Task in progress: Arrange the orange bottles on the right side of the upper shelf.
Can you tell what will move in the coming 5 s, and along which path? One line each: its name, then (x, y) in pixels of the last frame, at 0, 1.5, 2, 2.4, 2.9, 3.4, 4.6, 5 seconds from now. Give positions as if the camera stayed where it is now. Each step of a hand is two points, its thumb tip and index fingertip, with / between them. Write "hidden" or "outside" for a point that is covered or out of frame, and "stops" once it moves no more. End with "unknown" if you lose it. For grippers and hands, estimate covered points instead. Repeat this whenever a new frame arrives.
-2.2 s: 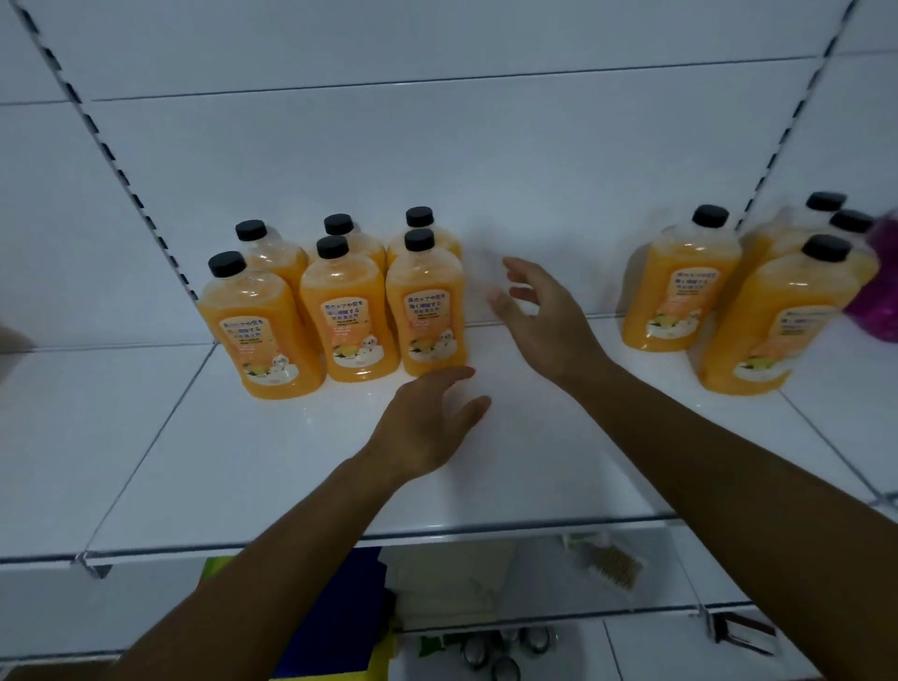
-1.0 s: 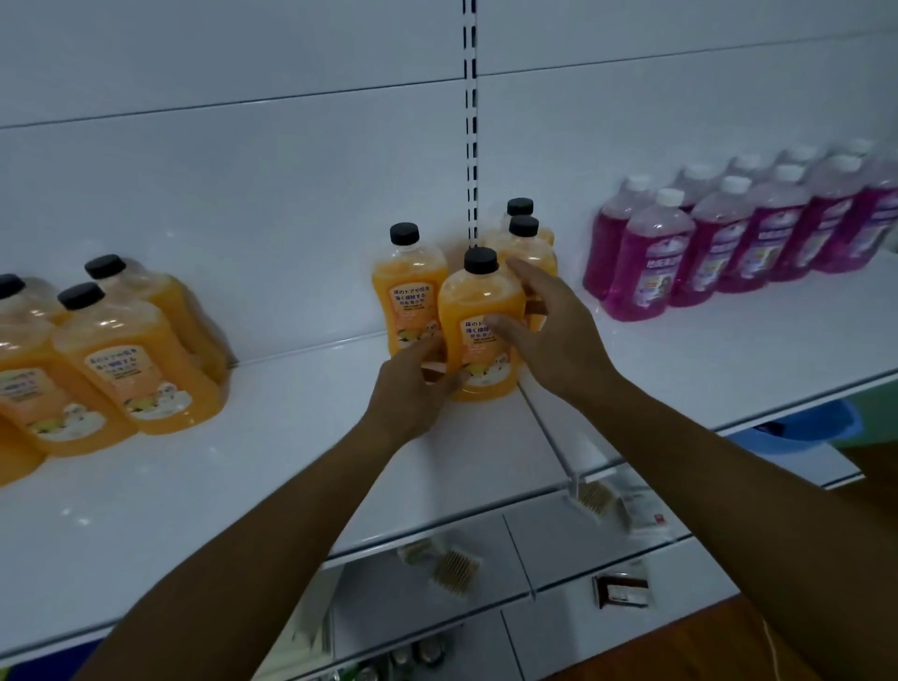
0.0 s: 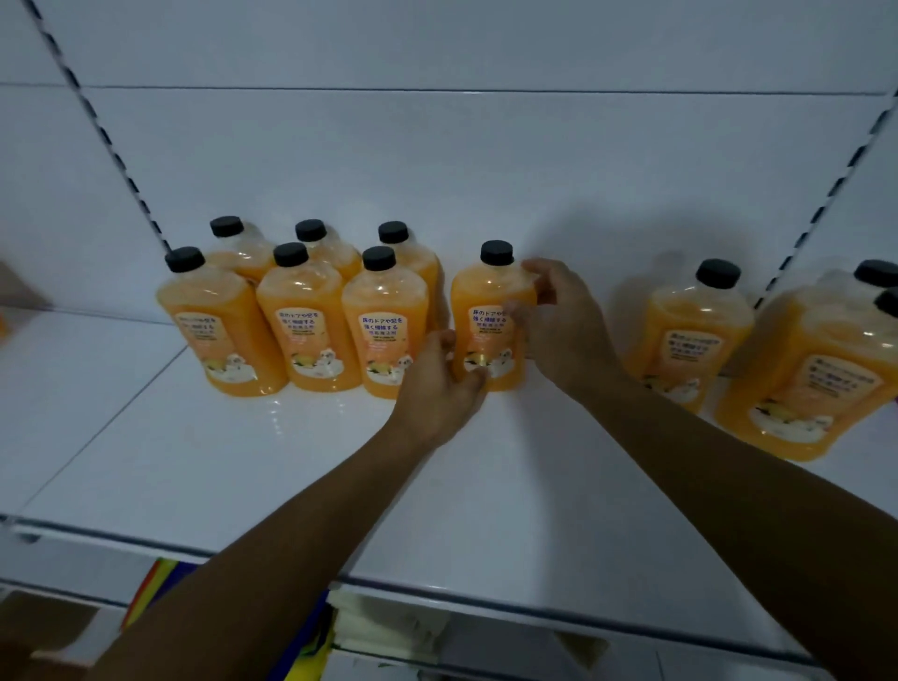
orange bottle with black cap: (492, 320) (490, 277) stops
orange bottle with black cap: (692, 341) (676, 343) (623, 348) (492, 334) (465, 332) stops
orange bottle with black cap: (821, 379) (821, 379) (821, 379) (821, 379) (821, 379) (821, 379) (645, 330) (560, 307)
left hand: (487, 364)/(468, 331) (648, 399)/(636, 363) (600, 404)/(606, 367) (483, 390)/(478, 343) (462, 388)/(445, 363) (633, 436)/(618, 393) (629, 416)/(609, 347) (571, 396)/(551, 331)
right hand: (506, 300)/(521, 263) (726, 341)/(776, 297) (642, 332)/(672, 288) (508, 311)/(526, 275) (476, 317)/(500, 278) (677, 344)/(680, 317) (658, 307)/(674, 272) (575, 288)/(581, 259)

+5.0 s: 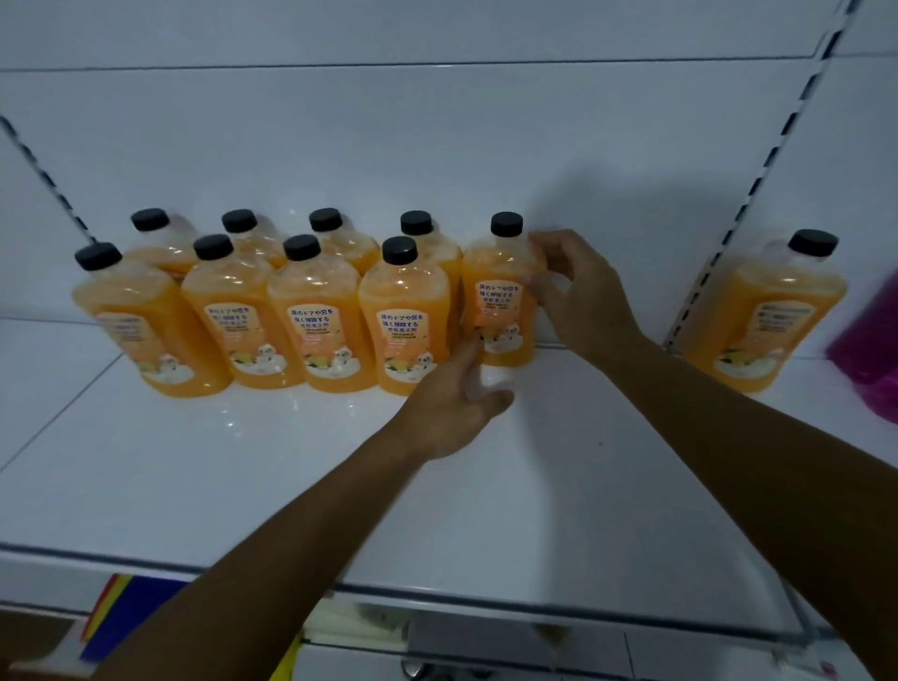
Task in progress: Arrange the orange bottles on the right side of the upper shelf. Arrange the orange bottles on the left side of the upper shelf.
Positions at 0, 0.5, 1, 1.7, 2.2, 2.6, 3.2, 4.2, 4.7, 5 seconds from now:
orange bottle with black cap: (765, 316) (765, 316) (765, 316) (832, 328) (551, 358) (505, 342) (509, 344) (237, 537) hidden hidden
left hand: (517, 383)/(498, 316) (548, 388)/(524, 334) (696, 381)/(679, 328) (701, 391)/(709, 312) (517, 419)/(513, 343) (494, 411)/(493, 341) (492, 404)/(488, 354) outside outside outside
right hand: (519, 271)/(526, 241) (559, 285)/(573, 246) (806, 293)/(887, 239) (762, 301)/(804, 251) (548, 309)/(563, 270) (516, 310)/(533, 269) (509, 318)/(532, 266) outside outside outside

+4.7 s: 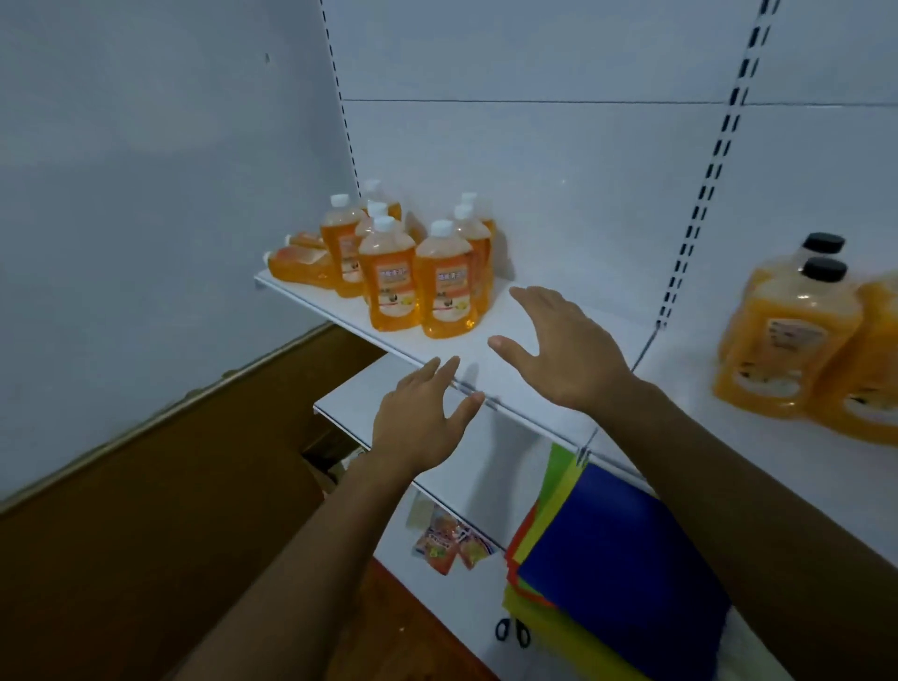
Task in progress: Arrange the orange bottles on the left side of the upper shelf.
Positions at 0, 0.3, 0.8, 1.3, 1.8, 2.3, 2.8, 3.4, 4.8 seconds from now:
orange bottle with white cap: (446, 284) (446, 284) (460, 288) (570, 292) (612, 272) (612, 232) stops
orange bottle with white cap: (474, 246) (474, 246) (474, 246) (474, 246) (474, 246) (474, 246) (462, 258) (506, 274) (561, 251)
left hand: (480, 389)/(455, 352) (456, 323)/(435, 295) (444, 313)/(438, 294) (549, 317)/(555, 301) (588, 299)/(590, 289) (525, 304)/(524, 298) (464, 308)/(457, 280) (502, 301)/(503, 279) (472, 284)/(463, 260)
right hand: (492, 332)/(515, 285) (456, 281)/(469, 235) (448, 271)/(470, 232) (565, 279)/(592, 248) (622, 269)/(644, 226) (543, 250)/(569, 206) (458, 231)/(479, 210) (515, 244)/(525, 222) (477, 230)/(493, 202)

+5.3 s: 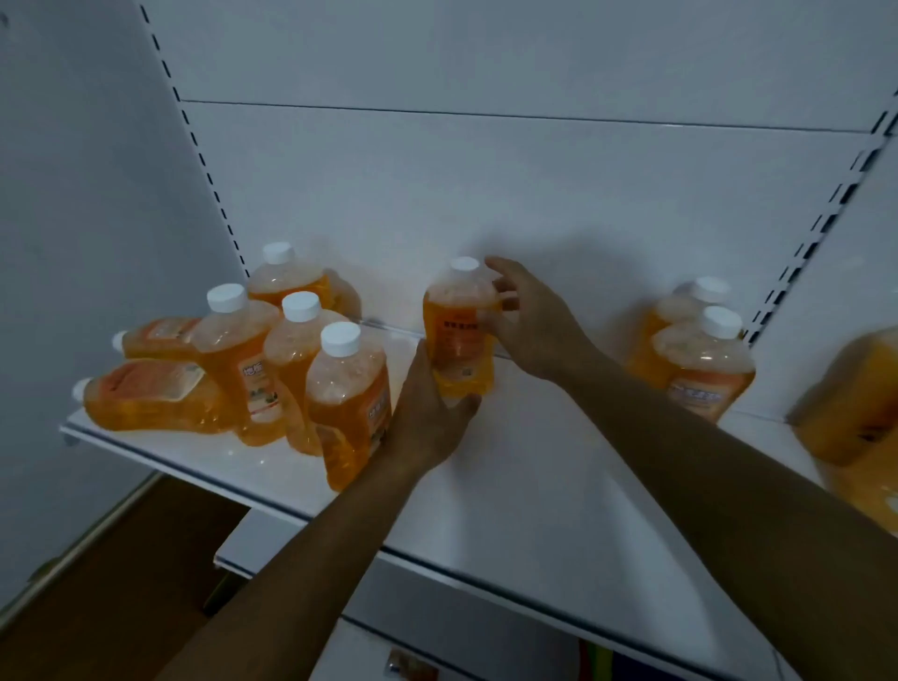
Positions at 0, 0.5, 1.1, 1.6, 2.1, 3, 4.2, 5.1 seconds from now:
orange bottle with white cap: (460, 330) (497, 337) (550, 336) (592, 328) (591, 281) stops
orange bottle with white cap: (349, 404) (349, 404) (349, 404) (349, 404) (349, 404) (521, 371) (556, 355) (556, 355)
orange bottle with white cap: (295, 365) (295, 365) (295, 365) (295, 365) (295, 365) (295, 365) (295, 365) (441, 357)
left hand: (485, 380)/(469, 340) (524, 385)/(500, 329) (546, 372)/(546, 339) (574, 362)/(560, 334) (468, 407)/(463, 389) (502, 403)/(493, 367) (384, 420)/(379, 418) (436, 392)/(422, 361)
right hand: (476, 308)/(486, 255) (517, 301)/(517, 268) (583, 297)/(572, 259) (623, 294)/(617, 247) (416, 322)/(416, 249) (527, 357)/(515, 294) (350, 348)/(346, 277) (455, 329)/(439, 268)

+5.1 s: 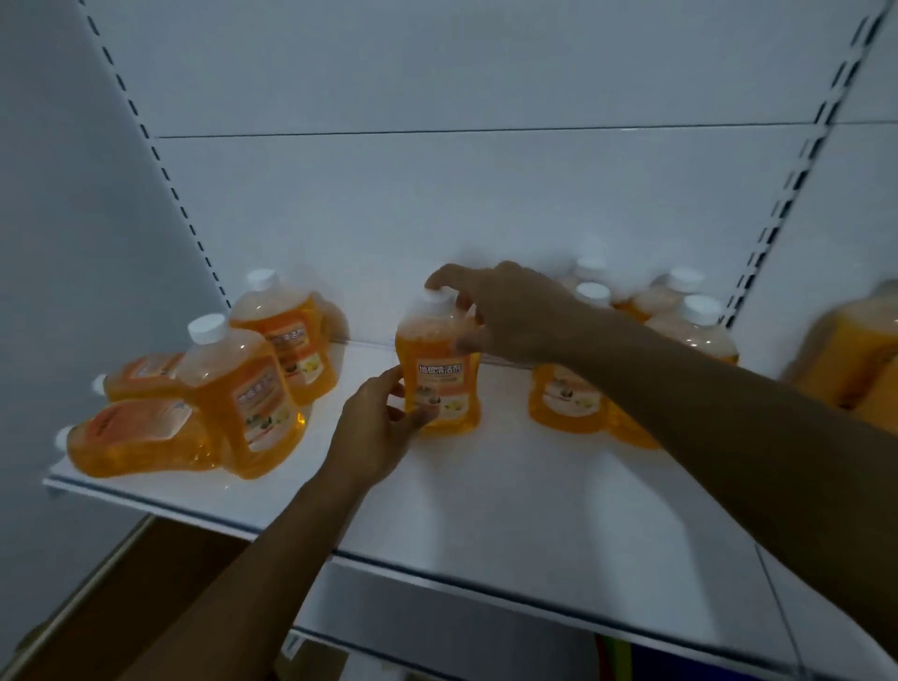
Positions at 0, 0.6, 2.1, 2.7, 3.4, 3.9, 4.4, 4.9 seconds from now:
orange bottle with white cap: (438, 365) (494, 316) (494, 276) stops
orange bottle with white cap: (239, 397) (239, 397) (294, 381) (464, 346) (475, 340) stops
orange bottle with white cap: (285, 337) (285, 337) (285, 337) (285, 337) (285, 337) (260, 333) (314, 325) (413, 299)
left hand: (435, 400)/(418, 371) (491, 349)/(489, 332) (301, 414)/(278, 387) (463, 376)/(455, 341) (442, 374)/(430, 346) (279, 353)/(246, 324) (333, 353)/(316, 319) (417, 326)/(420, 304)
right hand: (449, 336)/(428, 277) (513, 291)/(507, 238) (311, 355)/(300, 314) (487, 327)/(494, 289) (437, 290)/(450, 236) (290, 320)/(284, 258) (329, 315)/(328, 265) (424, 284)/(435, 238)

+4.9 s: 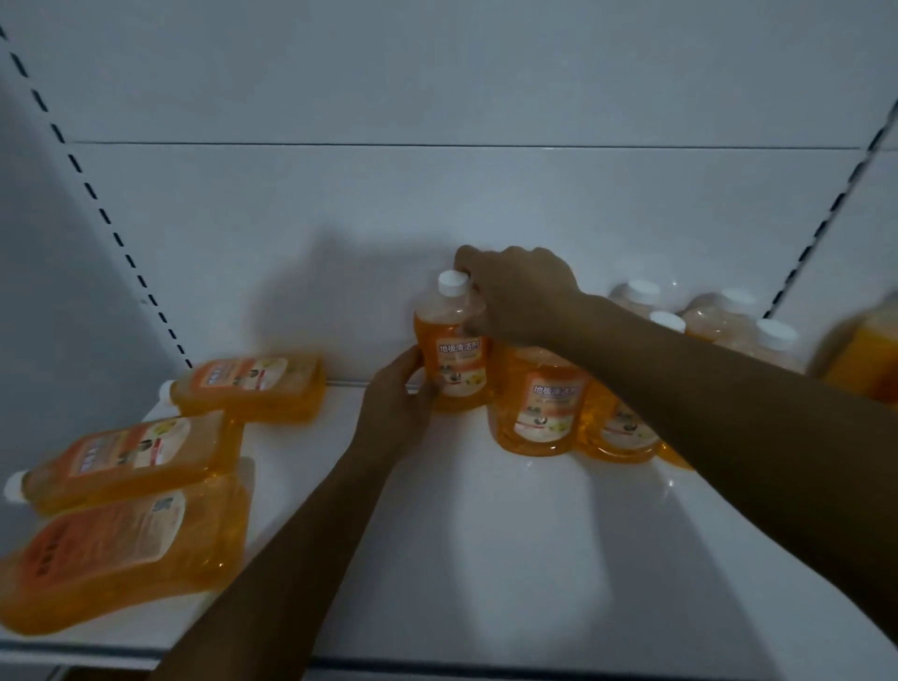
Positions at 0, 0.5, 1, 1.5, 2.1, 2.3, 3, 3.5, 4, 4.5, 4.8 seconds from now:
orange bottle with white cap: (119, 550) (119, 550) (119, 550) (124, 550) (226, 501) (285, 473) (421, 415) (462, 376) (478, 376) stops
left hand: (441, 369)/(438, 342) (443, 385)/(425, 348) (348, 485)/(351, 468) (56, 596)/(65, 605) (96, 525)/(110, 513) (196, 461)/(164, 430) (413, 413)/(393, 348) (457, 369)/(440, 315) (374, 384)/(357, 352) (73, 458)/(52, 467) (90, 448)/(58, 475)
right hand: (457, 324)/(463, 270) (460, 314)/(475, 254) (294, 408)/(308, 375) (173, 615)/(171, 483) (274, 510)/(283, 459) (345, 479)/(339, 466) (472, 450)/(464, 420) (469, 449)/(470, 416) (374, 452)/(383, 414) (177, 448)/(190, 392) (183, 472)/(194, 422)

